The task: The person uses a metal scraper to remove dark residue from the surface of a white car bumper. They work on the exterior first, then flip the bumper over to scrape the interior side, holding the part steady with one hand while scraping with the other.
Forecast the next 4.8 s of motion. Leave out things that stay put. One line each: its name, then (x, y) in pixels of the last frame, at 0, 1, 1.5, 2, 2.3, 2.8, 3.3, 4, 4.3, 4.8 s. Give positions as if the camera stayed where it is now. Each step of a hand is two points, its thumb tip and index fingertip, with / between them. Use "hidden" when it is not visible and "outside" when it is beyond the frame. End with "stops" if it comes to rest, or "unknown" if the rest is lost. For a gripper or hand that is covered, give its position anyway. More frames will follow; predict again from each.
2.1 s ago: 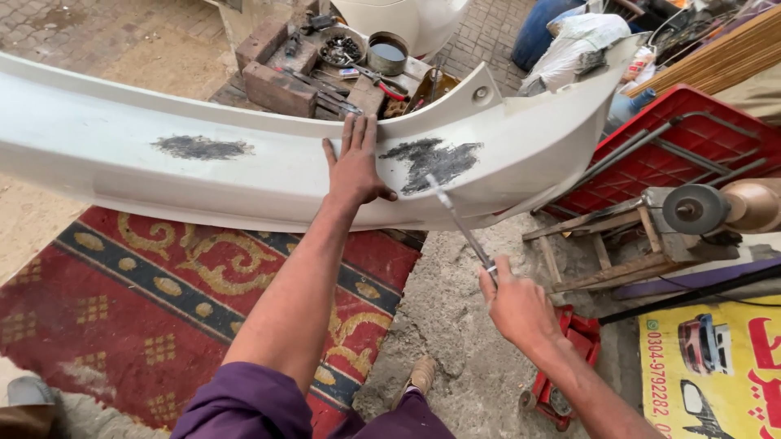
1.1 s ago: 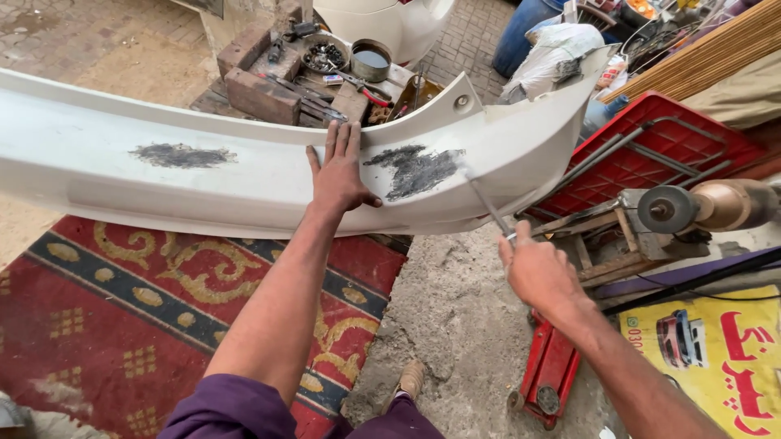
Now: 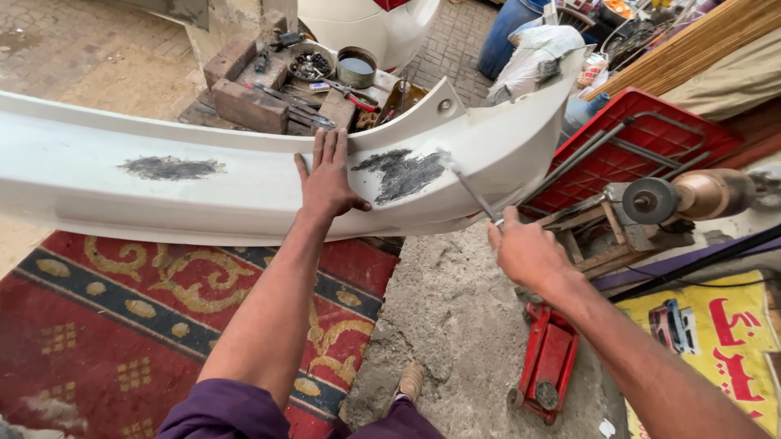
metal scraper with wooden handle: (492, 215) (481, 224) (488, 230) (496, 229) (480, 243) (474, 243) (482, 224) (479, 230) (472, 237) (471, 232)
right hand: (483, 230)/(503, 230) (472, 242)/(494, 242) (478, 246)/(496, 246) (485, 245)/(500, 249) (472, 260)/(490, 257) (468, 260)/(486, 253) (475, 240)/(496, 240) (467, 244)/(487, 240) (460, 250)/(480, 247) (459, 248)/(480, 242)

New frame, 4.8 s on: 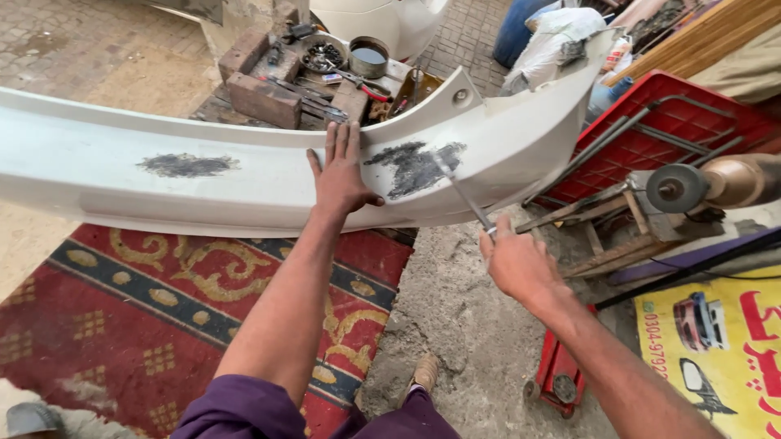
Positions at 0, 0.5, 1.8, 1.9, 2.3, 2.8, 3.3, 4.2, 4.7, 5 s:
white car bumper: (289, 183) (291, 182) (288, 183) (289, 182) (287, 183) (287, 181) (292, 175) (331, 165) (347, 156) (354, 150)
metal scraper with wooden handle: (486, 221) (483, 226) (494, 212) (491, 214) (490, 218) (512, 235) (520, 169) (495, 102) (492, 99) (498, 93)
left hand: (384, 206)/(355, 124) (384, 205)/(356, 123) (384, 204)/(356, 125) (383, 205)/(356, 124) (383, 205)/(355, 124) (382, 203)/(354, 122) (395, 188)/(356, 120) (401, 175)/(355, 119) (440, 149)/(394, 134) (503, 158)/(455, 139)
right hand: (473, 237)/(495, 231) (474, 243)/(493, 240) (482, 227)/(504, 225) (483, 226)/(503, 229) (477, 237)/(497, 232) (499, 252)/(514, 250) (507, 198)/(525, 187) (498, 122)/(505, 105) (495, 114)/(503, 103) (500, 109)/(509, 100)

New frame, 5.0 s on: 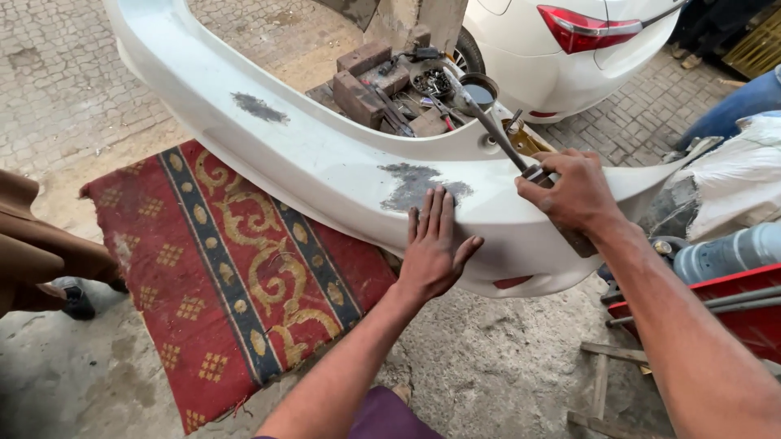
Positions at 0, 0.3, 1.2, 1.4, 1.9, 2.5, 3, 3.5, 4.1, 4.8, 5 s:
white car bumper: (336, 161) (332, 160) (338, 176) (352, 178) (357, 172) (380, 148) (405, 162) (408, 156) (393, 134) (402, 158) (410, 167)
metal scraper with wooden handle: (522, 167) (521, 170) (522, 169) (531, 151) (594, 74) (502, 82) (461, 102) (462, 104) (427, 103) (420, 105) (420, 105)
left hand: (480, 235)/(449, 194) (404, 200)/(381, 175) (494, 169)/(453, 140) (503, 182)/(457, 150) (497, 194)/(450, 165) (489, 180)/(444, 165) (482, 190)/(417, 187) (472, 193)/(425, 201) (477, 187)/(414, 186) (472, 197)/(418, 196) (487, 184)/(423, 195)
right hand: (514, 185)/(536, 181) (515, 186)/(536, 182) (513, 188)/(534, 190) (515, 168)/(530, 181) (580, 92)/(591, 109) (498, 98)/(512, 103) (460, 117)/(469, 115) (460, 123)/(469, 121) (425, 115)/(436, 119) (462, 115)/(431, 130) (463, 151)/(430, 169)

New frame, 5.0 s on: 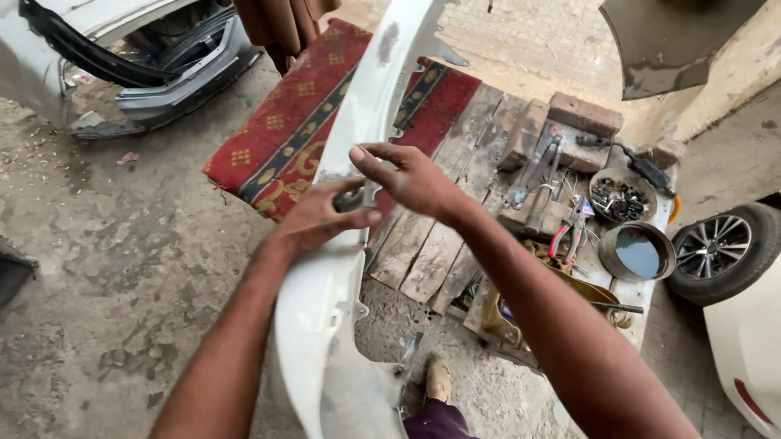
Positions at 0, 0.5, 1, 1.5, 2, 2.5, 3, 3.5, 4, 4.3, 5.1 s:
white car bumper: (354, 140) (340, 136) (347, 131) (340, 130) (339, 134) (325, 134) (338, 136) (326, 131) (343, 127) stops
left hand: (379, 222)/(363, 185) (358, 187)/(367, 182) (366, 209)/(361, 186) (362, 170)/(352, 145) (359, 179)/(358, 153) (317, 271)/(339, 232) (333, 182)/(319, 162) (330, 211)/(312, 180) (356, 126)/(348, 112) (368, 185)/(378, 156) (361, 173)/(374, 144)
right hand: (351, 151)/(351, 152) (364, 153)/(338, 174) (377, 152)/(342, 166) (361, 153)/(343, 138) (362, 158)/(349, 141) (369, 158)/(357, 146) (360, 155)/(342, 138) (351, 156)/(335, 139) (348, 156)/(331, 140) (354, 156)/(337, 142) (363, 164)/(341, 146)

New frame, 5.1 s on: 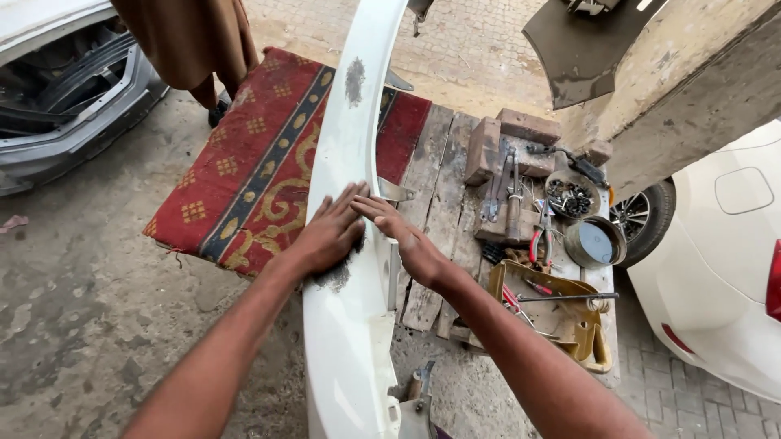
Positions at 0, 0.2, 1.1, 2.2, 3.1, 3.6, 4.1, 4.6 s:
white car bumper: (342, 177) (343, 176) (337, 192) (354, 210) (318, 216) (304, 207) (328, 197) (360, 190)
left hand: (365, 224)/(371, 191) (359, 281)/(377, 252) (385, 289)/(378, 258) (427, 329)/(378, 265) (280, 271)/(279, 245) (222, 262)/(219, 252) (262, 256)/(251, 258) (319, 254)/(314, 253)
right hand: (382, 221)/(350, 203) (383, 220)/(351, 202) (378, 222)/(348, 206) (401, 249)/(387, 234) (413, 349)/(415, 341) (430, 342)/(456, 318) (470, 263)/(489, 256) (497, 206)/(514, 203)

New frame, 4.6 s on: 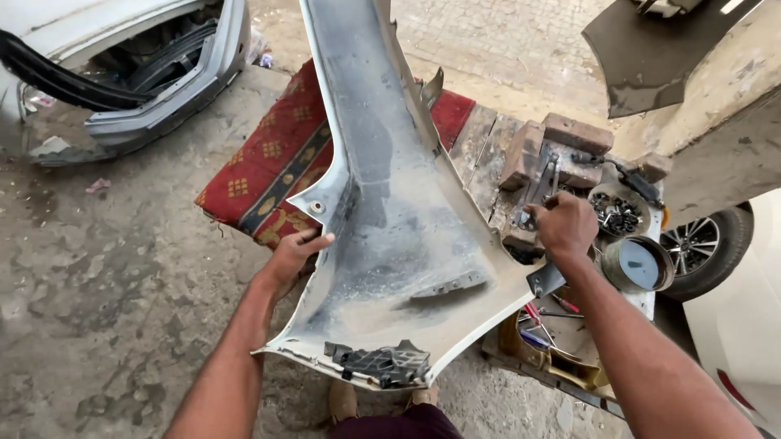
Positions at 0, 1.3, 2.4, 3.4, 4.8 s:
white car bumper: (386, 177) (397, 175) (406, 147) (392, 147) (380, 146)
metal scraper with wooden handle: (553, 189) (553, 189) (553, 189) (555, 207) (430, 160)
left hand: (339, 233)/(336, 233) (359, 245)/(340, 239) (356, 177)/(342, 179) (352, 185)/(344, 183) (350, 185)/(343, 189)
right hand: (525, 209)/(544, 208) (525, 197)/(546, 180) (523, 180)/(528, 175) (569, 231)/(568, 234) (397, 120)/(400, 147)

